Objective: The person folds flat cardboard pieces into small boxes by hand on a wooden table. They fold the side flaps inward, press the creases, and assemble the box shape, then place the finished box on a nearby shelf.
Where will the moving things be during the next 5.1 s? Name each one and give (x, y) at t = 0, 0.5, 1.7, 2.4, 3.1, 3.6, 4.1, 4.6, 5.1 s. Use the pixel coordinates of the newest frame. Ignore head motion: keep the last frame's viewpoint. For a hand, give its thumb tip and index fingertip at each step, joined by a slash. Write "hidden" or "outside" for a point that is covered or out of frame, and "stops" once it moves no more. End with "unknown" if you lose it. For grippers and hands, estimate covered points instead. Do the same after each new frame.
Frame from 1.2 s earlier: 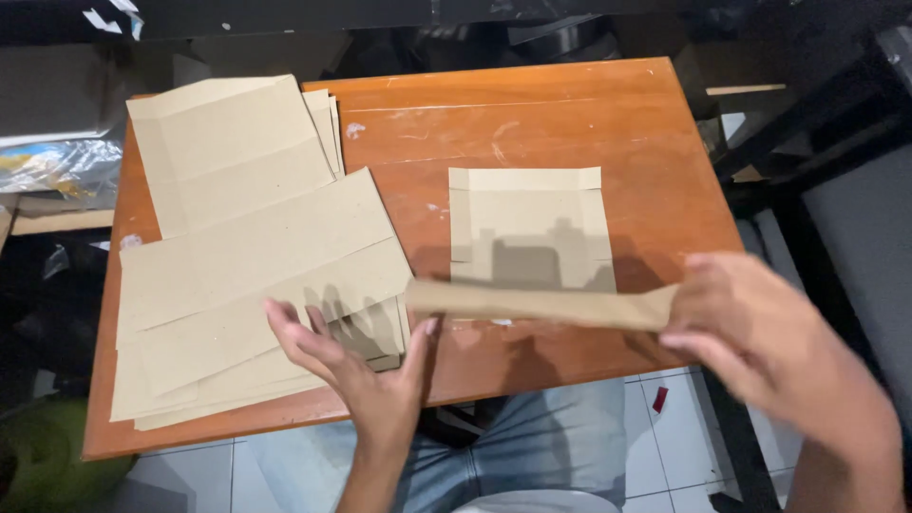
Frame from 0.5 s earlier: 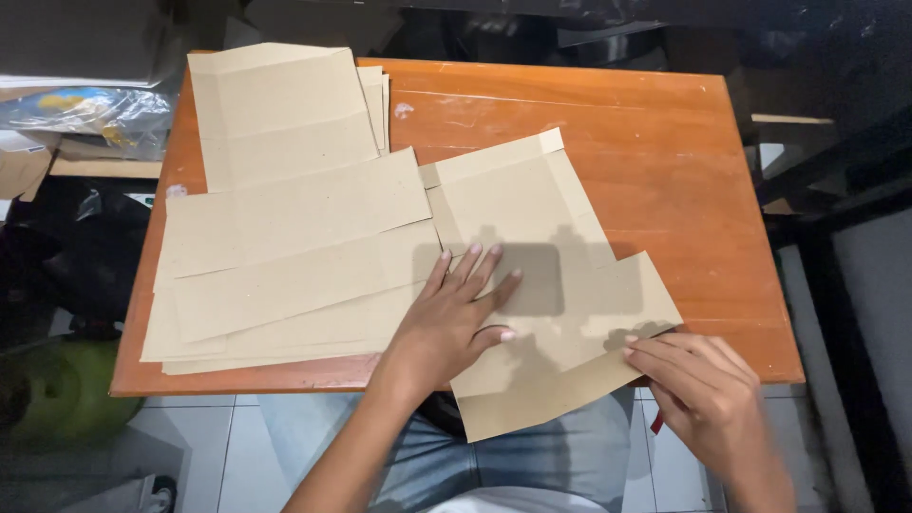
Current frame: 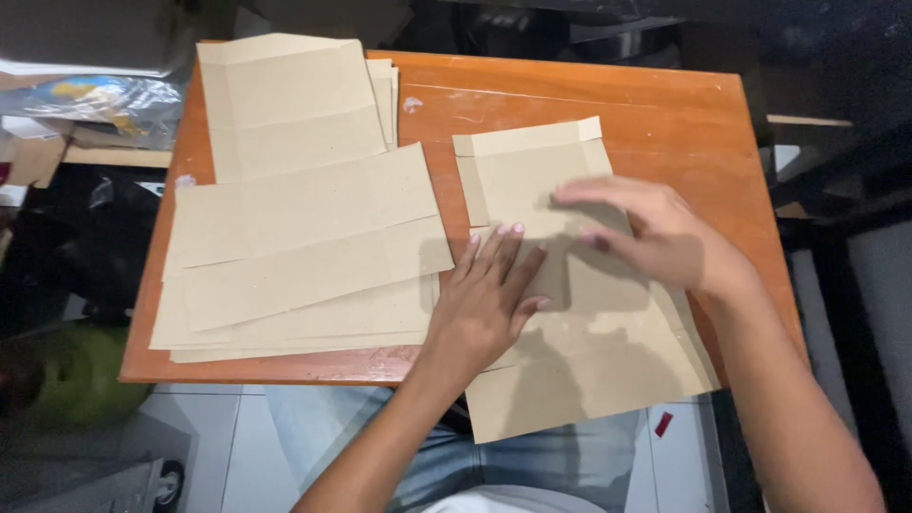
brown cardboard box blank: (570, 292) (563, 289) (554, 295) (569, 290) (566, 290) (560, 292) (560, 291) (568, 289) (553, 299)
left hand: (551, 300)/(544, 249) (548, 288)/(548, 235) (505, 211)/(477, 161) (504, 212)/(478, 165) (502, 215)/(472, 165) (503, 216)/(470, 166) (507, 214)/(468, 167) (507, 213)/(472, 167) (503, 214)/(476, 162)
right hand: (580, 232)/(558, 201) (528, 164)/(518, 133) (482, 163)/(484, 142) (573, 159)/(582, 72) (576, 151)/(598, 60) (521, 160)/(528, 70) (471, 168)/(471, 78) (573, 153)/(589, 62) (489, 200)/(484, 150)

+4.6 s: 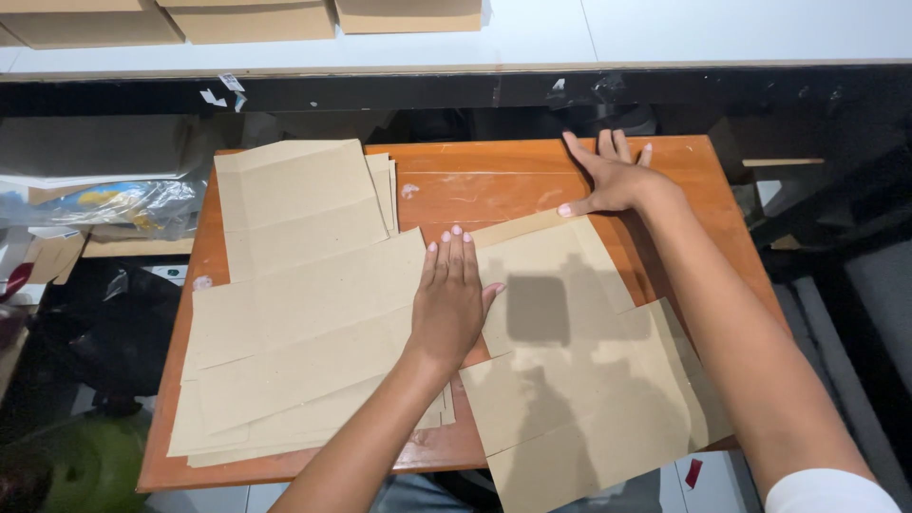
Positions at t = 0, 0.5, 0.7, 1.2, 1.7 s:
brown cardboard box blank: (573, 349) (559, 363) (556, 353) (583, 381) (572, 376)
left hand: (506, 283)/(468, 241) (502, 283)/(471, 237) (515, 302)/(477, 249) (576, 417)/(567, 359) (565, 391)/(546, 329)
right hand: (562, 218)/(567, 135) (487, 273)/(478, 226) (521, 237)/(504, 222) (553, 267)/(544, 247) (550, 350)/(535, 325)

